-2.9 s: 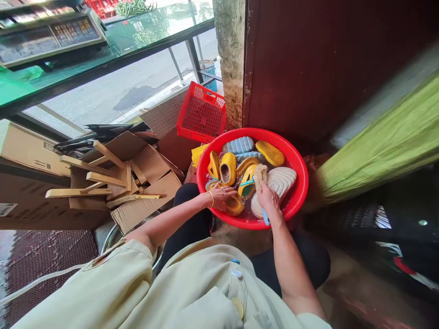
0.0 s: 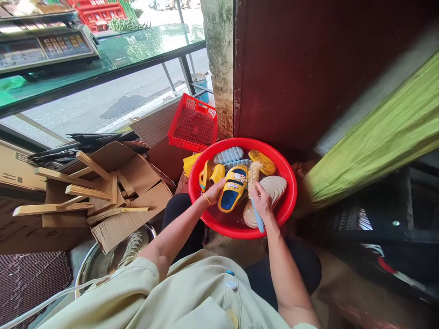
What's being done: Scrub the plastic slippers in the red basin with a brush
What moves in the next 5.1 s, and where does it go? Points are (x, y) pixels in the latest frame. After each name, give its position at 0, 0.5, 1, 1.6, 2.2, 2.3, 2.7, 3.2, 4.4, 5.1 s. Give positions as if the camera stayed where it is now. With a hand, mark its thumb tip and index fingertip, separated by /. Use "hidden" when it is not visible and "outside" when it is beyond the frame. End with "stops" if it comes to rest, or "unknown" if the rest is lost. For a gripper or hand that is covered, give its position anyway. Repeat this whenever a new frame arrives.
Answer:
scrub brush with blue handle: (254, 187) (255, 190) (239, 206) (259, 190) (254, 195) (255, 195) (261, 202) (260, 205) (250, 188) (235, 191)
yellow slipper with blue insole: (233, 188) (232, 181) (231, 174) (241, 186) (239, 201) (237, 200) (233, 207) stops
yellow clog with green decoration: (262, 162) (262, 162) (262, 162) (262, 162) (262, 162) (262, 162) (262, 162) (268, 162) (232, 181) (241, 180)
right hand: (253, 190)/(251, 183) (253, 197)/(250, 189) (238, 203)/(234, 195) (259, 192)/(259, 183) (253, 198)/(250, 193) (256, 197)/(254, 191) (261, 204)/(258, 196) (261, 206)/(256, 200) (244, 198)/(241, 190) (241, 200)/(238, 190)

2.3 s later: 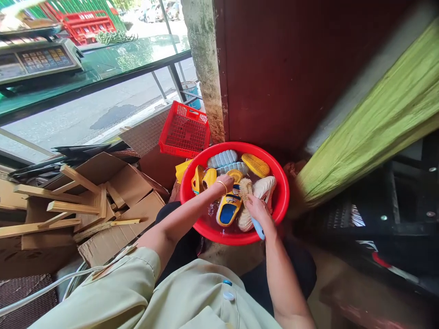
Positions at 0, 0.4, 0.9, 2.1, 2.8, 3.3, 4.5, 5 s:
scrub brush with blue handle: (248, 198) (255, 206) (254, 208) (243, 192) (227, 196) (229, 195) (256, 192) (228, 202)
yellow clog with green decoration: (255, 164) (255, 164) (258, 166) (224, 185) (233, 185) hidden (231, 176) (231, 184)
left hand: (240, 179)/(237, 181) (253, 169)/(259, 164) (251, 172)/(261, 168) (226, 207)/(225, 187) (226, 205)/(232, 191) unknown
right hand: (250, 201)/(248, 195) (255, 207)/(251, 200) (255, 210)/(250, 203) (237, 203)/(234, 194) (235, 204)/(231, 195) (236, 206)/(233, 196) (253, 199)/(251, 189) (230, 212)/(226, 202)

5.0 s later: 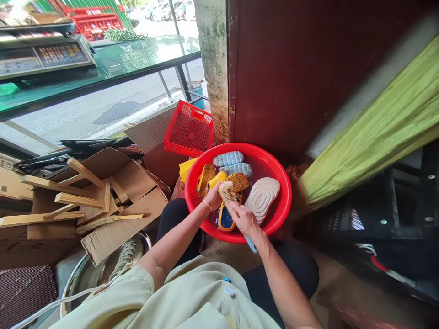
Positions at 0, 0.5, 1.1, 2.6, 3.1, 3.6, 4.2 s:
scrub brush with blue handle: (232, 201) (254, 188) (254, 187) (244, 186) (245, 197) (246, 194) (241, 182)
yellow clog with green decoration: (235, 183) (238, 182) (235, 188) (231, 185) (223, 180) (213, 174) (213, 174)
yellow slipper with teal insole: (205, 179) (205, 179) (205, 179) (205, 179) (205, 179) (204, 167) (227, 182)
left hand: (222, 180)/(230, 186) (229, 192)/(224, 192) (229, 207)/(225, 204) (230, 197)/(229, 190) unknown
right hand: (233, 211)/(230, 201) (253, 192)/(253, 185) (250, 197)/(249, 188) (245, 191)/(243, 185) (247, 201)/(243, 196) (246, 198)/(244, 190) (241, 194)/(239, 185)

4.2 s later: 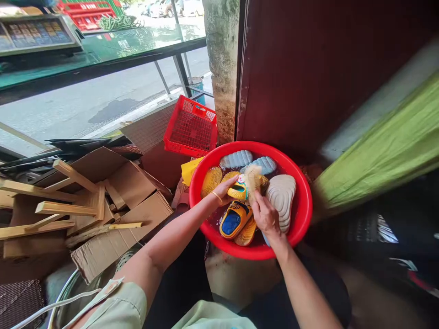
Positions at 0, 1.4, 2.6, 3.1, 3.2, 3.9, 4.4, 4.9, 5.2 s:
scrub brush with blue handle: (255, 187) (263, 189) hidden (258, 177) (259, 176) (275, 191) (263, 193) (264, 192) (272, 192)
yellow slipper with teal insole: (241, 187) (246, 187) (253, 180) (246, 184) (249, 186) (242, 177) (241, 174) (246, 188) (250, 198)
left hand: (237, 176)/(244, 183) (242, 202)/(242, 178) (248, 179)/(241, 164) (251, 188)/(249, 176) (247, 185)/(247, 177) (239, 188)/(239, 181) (228, 190)/(232, 183) unknown

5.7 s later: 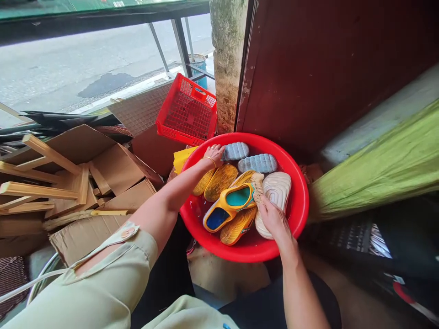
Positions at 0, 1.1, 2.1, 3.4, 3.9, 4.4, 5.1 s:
scrub brush with blue handle: (259, 194) (259, 190) (232, 193) (250, 213) (255, 197) (260, 180) (267, 179)
light blue clog: (235, 152) (247, 150) (220, 181) (235, 179) (231, 171) (236, 185) (234, 177)
left hand: (225, 164)/(227, 149) (239, 162)/(241, 154) (225, 175)/(232, 184) (235, 185)/(242, 184) (225, 170)/(229, 166) (227, 171)/(246, 184) (224, 177)/(233, 177)
right hand: (261, 204)/(257, 196) (260, 202)/(258, 192) (236, 208)/(233, 194) (243, 187)/(237, 191) unknown

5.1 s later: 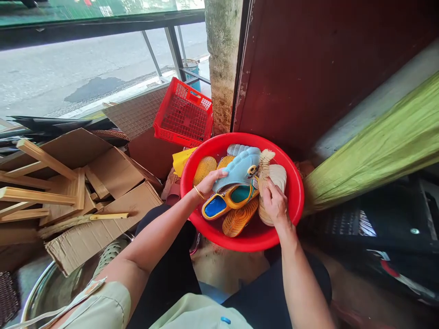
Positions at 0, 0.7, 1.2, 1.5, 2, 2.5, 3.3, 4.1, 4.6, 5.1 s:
scrub brush with blue handle: (265, 174) (261, 191) (253, 182) (256, 181) (256, 178) (250, 187) (249, 172) (231, 183) (229, 183) (237, 183)
yellow clog with green decoration: (204, 170) (204, 170) (204, 170) (204, 170) (204, 170) (209, 182) (229, 176) (229, 174) (232, 172) (225, 169)
light blue clog: (239, 168) (253, 166) (234, 160) (236, 168) (237, 187) stops
left hand: (226, 173)/(233, 174) (237, 180)/(239, 157) (236, 168)/(230, 158) (239, 170)/(238, 165) (230, 170)/(222, 167) (214, 180)/(209, 171) (225, 172)/(233, 165) (221, 164)/(231, 169) (222, 165)/(234, 170) (217, 156)/(229, 160)
right hand: (265, 191)/(262, 181) (259, 192)/(258, 180) (252, 193)/(251, 180) (254, 193)/(255, 180) (256, 194)/(258, 182) (251, 197)/(249, 187) (254, 189)/(250, 180) (238, 200)/(233, 188) (240, 201)/(234, 190) (248, 198)/(241, 188)

